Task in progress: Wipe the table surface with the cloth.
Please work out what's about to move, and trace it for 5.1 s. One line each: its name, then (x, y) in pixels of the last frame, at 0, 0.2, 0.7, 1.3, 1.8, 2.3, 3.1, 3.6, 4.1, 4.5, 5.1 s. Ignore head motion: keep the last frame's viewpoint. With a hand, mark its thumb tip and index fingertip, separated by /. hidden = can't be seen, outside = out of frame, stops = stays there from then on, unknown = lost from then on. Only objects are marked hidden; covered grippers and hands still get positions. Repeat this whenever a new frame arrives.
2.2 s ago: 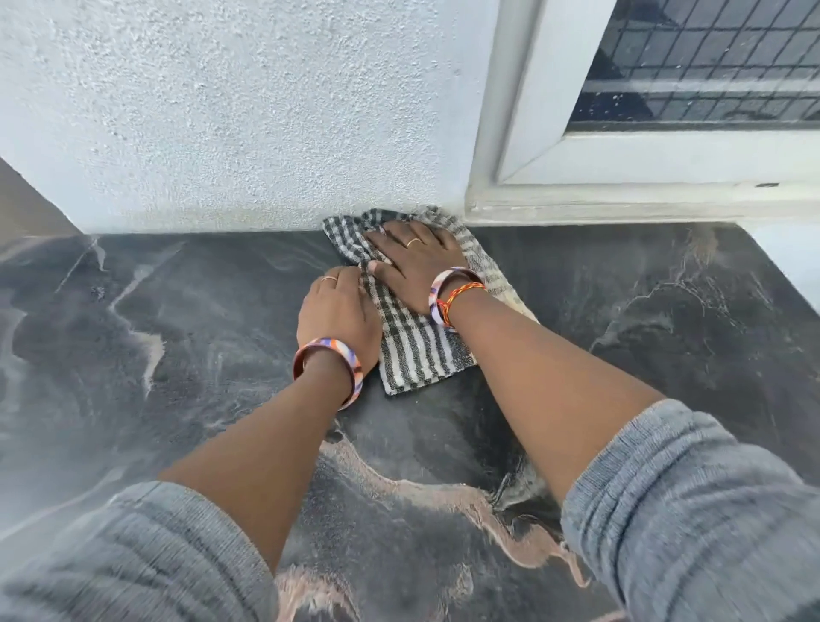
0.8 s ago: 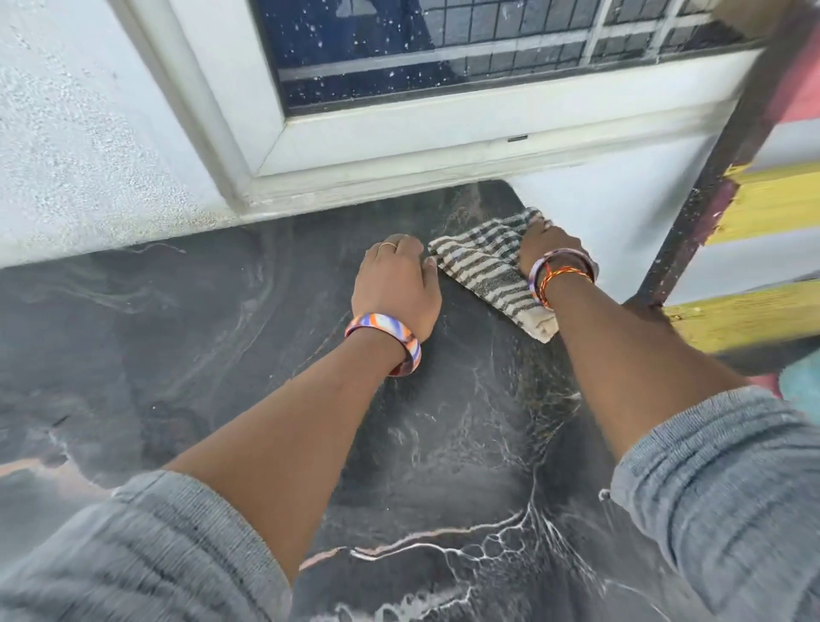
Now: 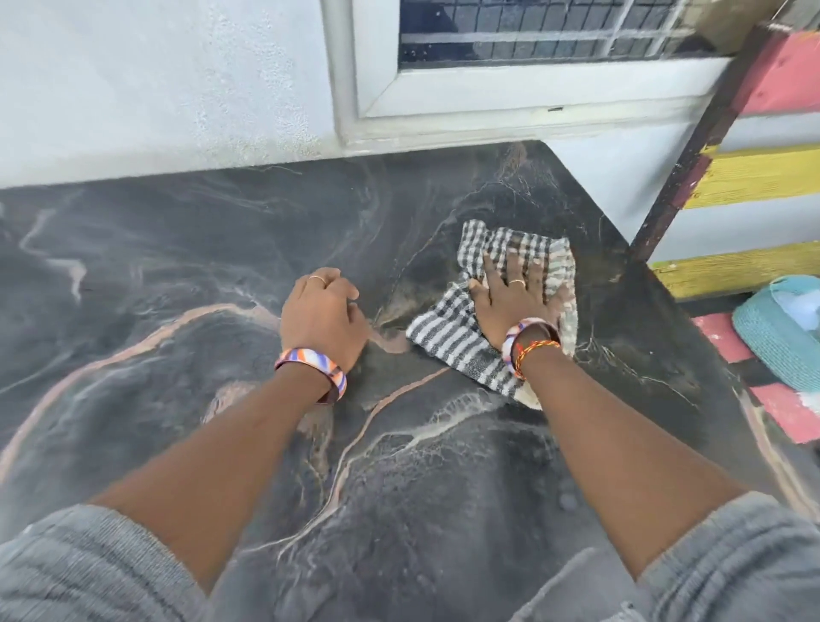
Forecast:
black-and-white checkered cloth: (502, 308) (377, 339) (548, 376) (707, 446) (604, 558) outside (489, 487) (409, 278) (358, 218) (274, 219) (323, 233)
left hand: (345, 305)/(350, 291) (264, 342)/(273, 327) (422, 379)/(424, 352) (531, 478)/(514, 431) (453, 528)/(434, 478) (75, 616)/(78, 573) (180, 411)/(179, 398) (196, 247)/(197, 245) (188, 244)/(192, 235) (183, 246)/(188, 232) (184, 248)/(184, 240)
right hand: (477, 283)/(488, 253) (345, 317)/(343, 278) (540, 346)/(536, 308) (764, 423)/(768, 391) (595, 572)/(575, 505) outside (455, 427)/(477, 380) (380, 238)/(393, 210) (321, 182)/(331, 158) (220, 187)/(220, 164) (283, 208)/(297, 179)

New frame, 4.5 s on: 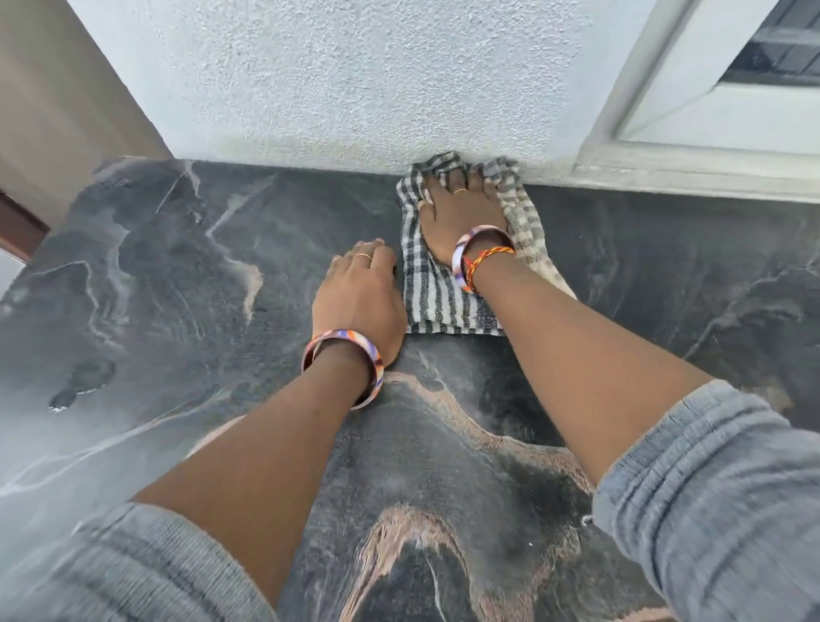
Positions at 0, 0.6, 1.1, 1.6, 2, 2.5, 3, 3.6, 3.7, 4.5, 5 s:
black-and-white checkered cloth: (471, 250) (535, 288) (416, 309) (550, 477) outside outside outside outside outside outside (33, 433)
left hand: (379, 278)/(384, 257) (380, 282)/(379, 267) (220, 300)/(215, 286) (315, 381)/(316, 341) (340, 442)/(348, 398) (138, 469)/(141, 418) outside outside outside outside outside
right hand: (426, 203)/(429, 171) (498, 249)/(520, 211) (360, 270)/(391, 229) (539, 426)/(560, 372) outside (246, 563)/(298, 480) outside outside outside outside outside

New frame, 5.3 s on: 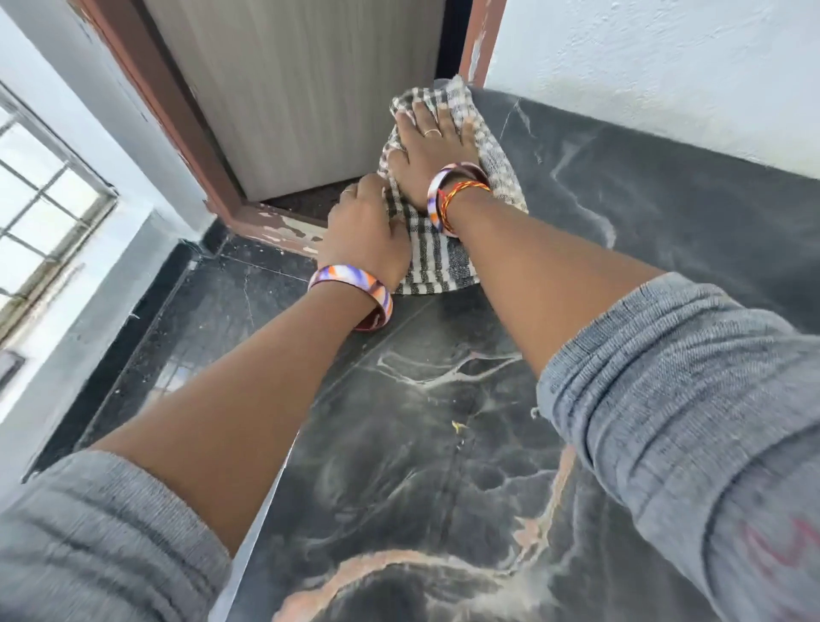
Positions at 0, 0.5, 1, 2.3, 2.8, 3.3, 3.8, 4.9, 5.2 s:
black-and-white checkered cloth: (446, 190) (480, 158) (804, 276) (397, 467) outside outside outside outside outside
left hand: (388, 217)/(380, 189) (468, 188)/(453, 158) (621, 225)/(615, 206) (328, 361)/(330, 320) outside/(645, 561) outside outside outside outside
right hand: (399, 149)/(404, 108) (460, 121)/(453, 86) (819, 230)/outside (346, 420)/(349, 354) outside/(776, 597) outside outside outside outside

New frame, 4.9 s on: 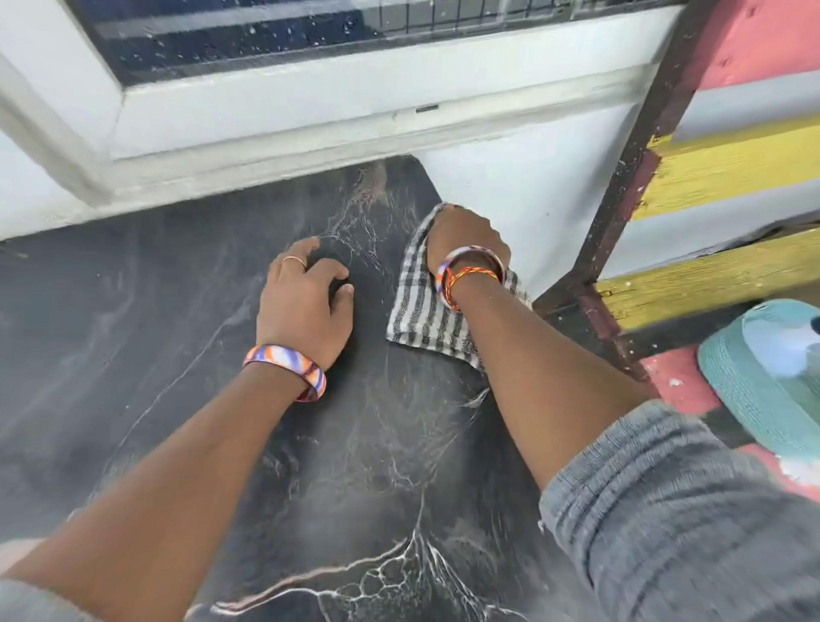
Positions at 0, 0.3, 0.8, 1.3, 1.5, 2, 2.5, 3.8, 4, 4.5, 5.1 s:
black-and-white checkered cloth: (446, 292) (416, 240) (376, 232) (179, 320) (188, 367) (495, 552) outside outside outside outside (196, 405)
left hand: (339, 286)/(341, 271) (280, 270)/(283, 259) (210, 282)/(215, 268) outside outside/(5, 389) (84, 543)/(113, 493) outside outside outside outside outside
right hand: (459, 214)/(446, 234) (424, 195)/(428, 190) (307, 208)/(297, 179) (57, 330)/(72, 275) (106, 359)/(110, 310) (450, 492)/(494, 442) outside outside outside/(102, 612) (107, 539)/(169, 468) (131, 337)/(172, 291)

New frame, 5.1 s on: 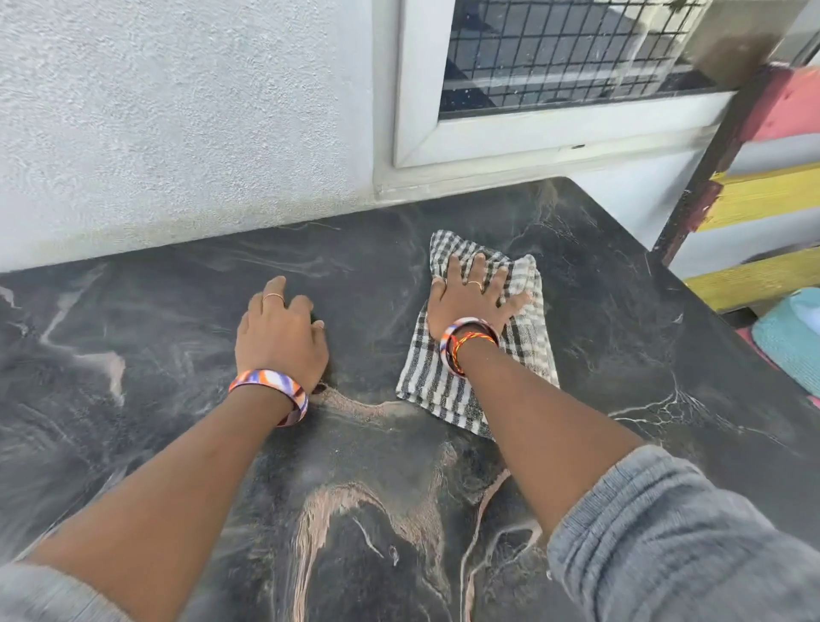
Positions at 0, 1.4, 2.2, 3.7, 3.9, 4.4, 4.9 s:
black-and-white checkered cloth: (477, 331) (346, 327) (417, 508) outside (315, 471) (261, 303) (60, 310)
left hand: (313, 324)/(304, 312) (234, 377)/(231, 357) (229, 530)/(234, 487) (74, 615)/(81, 562) (77, 475)/(85, 447) (4, 361)/outside outside
right hand: (443, 279)/(458, 252) (282, 316)/(275, 286) (349, 476)/(353, 421) (194, 575)/(199, 503) (240, 418)/(245, 370) (186, 274)/(197, 244) outside

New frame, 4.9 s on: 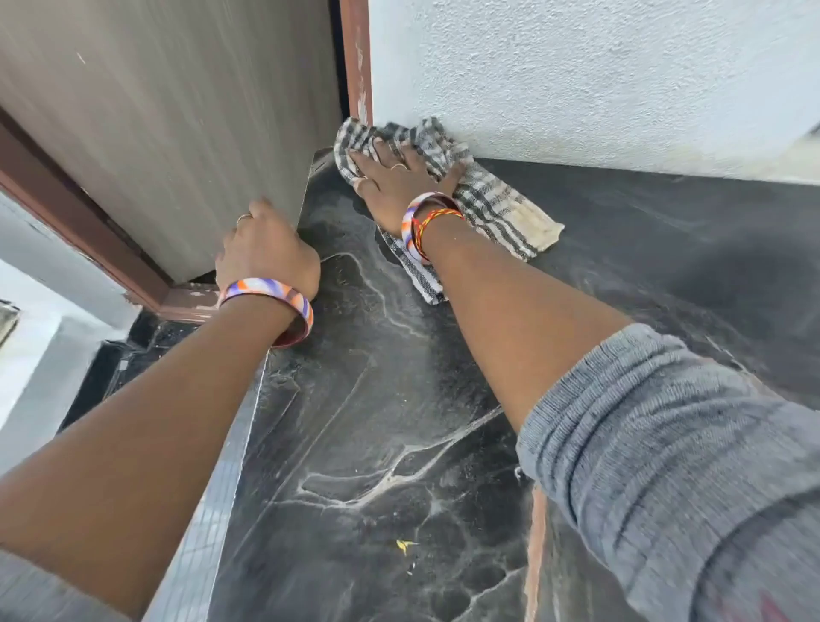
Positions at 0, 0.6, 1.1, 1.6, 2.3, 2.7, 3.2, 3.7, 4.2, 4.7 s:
black-and-white checkered cloth: (438, 203) (377, 210) (367, 376) outside outside outside outside outside outside outside
left hand: (275, 237)/(263, 228) (249, 339)/(254, 324) (170, 488)/(204, 479) outside outside outside outside outside outside outside
right hand: (365, 176)/(353, 146) (292, 211)/(272, 214) (233, 424)/(222, 418) outside outside outside outside outside outside outside

